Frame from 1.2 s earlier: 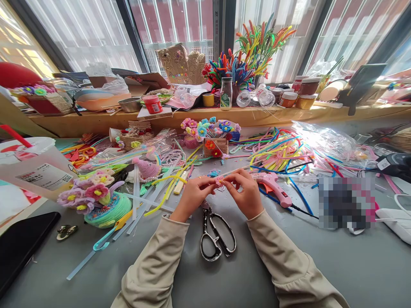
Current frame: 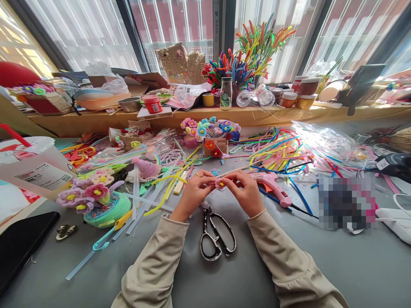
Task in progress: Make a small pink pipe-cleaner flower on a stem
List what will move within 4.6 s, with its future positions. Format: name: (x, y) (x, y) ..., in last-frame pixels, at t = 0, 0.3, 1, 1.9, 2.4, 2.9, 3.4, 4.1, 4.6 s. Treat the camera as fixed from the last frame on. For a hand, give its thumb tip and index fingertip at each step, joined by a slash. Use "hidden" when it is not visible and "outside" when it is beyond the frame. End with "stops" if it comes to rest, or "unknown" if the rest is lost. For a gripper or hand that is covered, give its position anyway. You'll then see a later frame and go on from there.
small pink pipe-cleaner flower: (220, 184) (221, 178) (201, 170) (161, 166) (165, 162) (168, 162) (187, 171) (207, 200) (189, 190)
left hand: (219, 184)/(222, 183) (212, 176)/(214, 179) (198, 169)/(198, 167) (160, 164)/(159, 168) (161, 161)/(161, 162) (162, 160)/(164, 161) (182, 165)/(185, 166) (210, 193)/(218, 189) (191, 181)/(191, 189)
right hand: (224, 181)/(222, 182) (228, 178)/(225, 177) (232, 173)/(231, 174) (209, 182)/(212, 163) (208, 199)/(205, 203) (255, 194)/(250, 196) (247, 172)/(241, 176) (220, 170)/(213, 177) (217, 174)/(212, 167)

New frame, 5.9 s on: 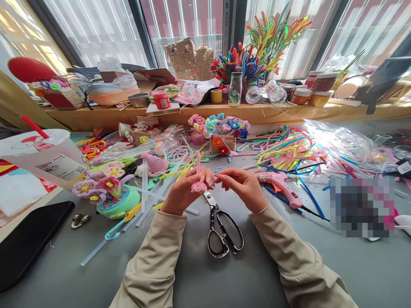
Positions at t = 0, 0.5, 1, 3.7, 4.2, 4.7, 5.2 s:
small pink pipe-cleaner flower: (199, 185) (199, 179) (184, 164) (166, 190) (153, 188) (142, 186) (211, 174)
cream-colored lighter: (187, 180) (187, 180) (187, 180) (186, 180) (168, 178) (150, 176) (226, 164)
bent yellow pipe cleaner: (173, 175) (173, 175) hidden (198, 174) (180, 186) (160, 200) (160, 200)
left hand: (201, 176)/(201, 185) (200, 170)/(202, 177) (183, 160)/(185, 162) (177, 188)/(173, 194) unknown
right hand: (221, 178)/(216, 177) (232, 170)/(232, 175) (232, 169)/(237, 180) (216, 182)/(215, 173) (216, 182)/(213, 175) (218, 180)/(214, 178) (227, 170)/(220, 169)

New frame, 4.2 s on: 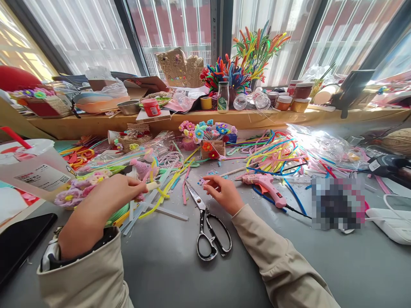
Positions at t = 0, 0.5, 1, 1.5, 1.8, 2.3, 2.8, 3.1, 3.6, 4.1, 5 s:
small pink pipe-cleaner flower: (141, 195) (130, 194) (199, 179) (201, 168) (206, 163) stops
cream-colored lighter: (156, 185) (138, 184) (214, 169) (226, 175) (220, 175) (218, 177) (219, 176) (217, 173) stops
bent yellow pipe cleaner: (164, 193) (144, 207) stops
right hand: (204, 187)/(202, 181) (206, 185)/(203, 183) (214, 175)/(208, 174) (227, 166)/(223, 168) (220, 169)/(217, 171) (224, 165)/(214, 184) (220, 165)/(220, 185) stops

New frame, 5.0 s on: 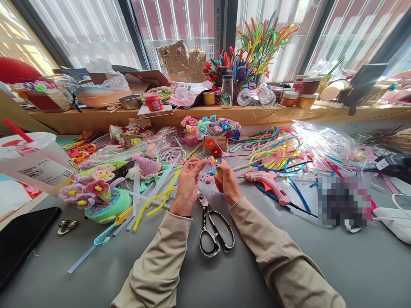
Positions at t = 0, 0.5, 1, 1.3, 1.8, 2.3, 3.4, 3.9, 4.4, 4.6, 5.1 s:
small pink pipe-cleaner flower: (211, 160) (211, 160) (208, 159) (203, 158) (196, 156) (193, 157) (191, 157) (191, 156) (192, 157) (192, 156) (195, 155)
cream-colored lighter: (219, 168) (219, 168) (223, 169) (225, 170) (215, 167) (205, 177) (197, 180) stops
left hand: (206, 163)/(199, 161) (206, 163)/(199, 161) (203, 161)/(197, 162) (198, 160)/(194, 162) (191, 158)/(190, 158) (190, 158)/(191, 157) (198, 161)/(198, 158) (198, 162)/(190, 160) (199, 161)/(195, 160) stops

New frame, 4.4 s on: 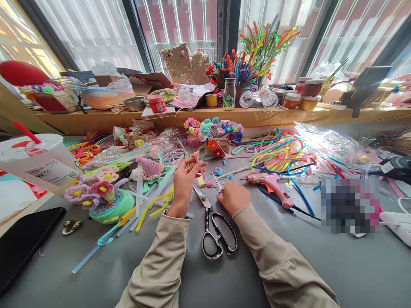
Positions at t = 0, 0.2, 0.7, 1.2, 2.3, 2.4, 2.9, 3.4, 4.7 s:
small pink pipe-cleaner flower: (195, 158) (195, 157) (198, 156) (203, 159) (216, 190) (214, 188) (210, 180) (211, 182) (212, 184)
thin metal hair clip: (216, 181) (217, 179) (219, 175) (229, 170) (239, 165) (241, 166) (223, 173) (219, 179) (221, 177)
left hand: (202, 162)/(198, 161) (201, 162)/(198, 161) (201, 163)/(200, 161) (210, 167)/(209, 164) (223, 184)/(223, 188) (221, 180)/(223, 182) (214, 170)/(214, 172) (216, 174)/(216, 176) (217, 175)/(214, 179)
right hand: (224, 194)/(225, 192) (222, 189)/(224, 192) (215, 182)/(220, 191) (221, 182)/(224, 195) (227, 176)/(225, 180) (228, 174)/(226, 182) (216, 185)/(218, 196) (212, 191)/(223, 201) (214, 190)/(224, 200)

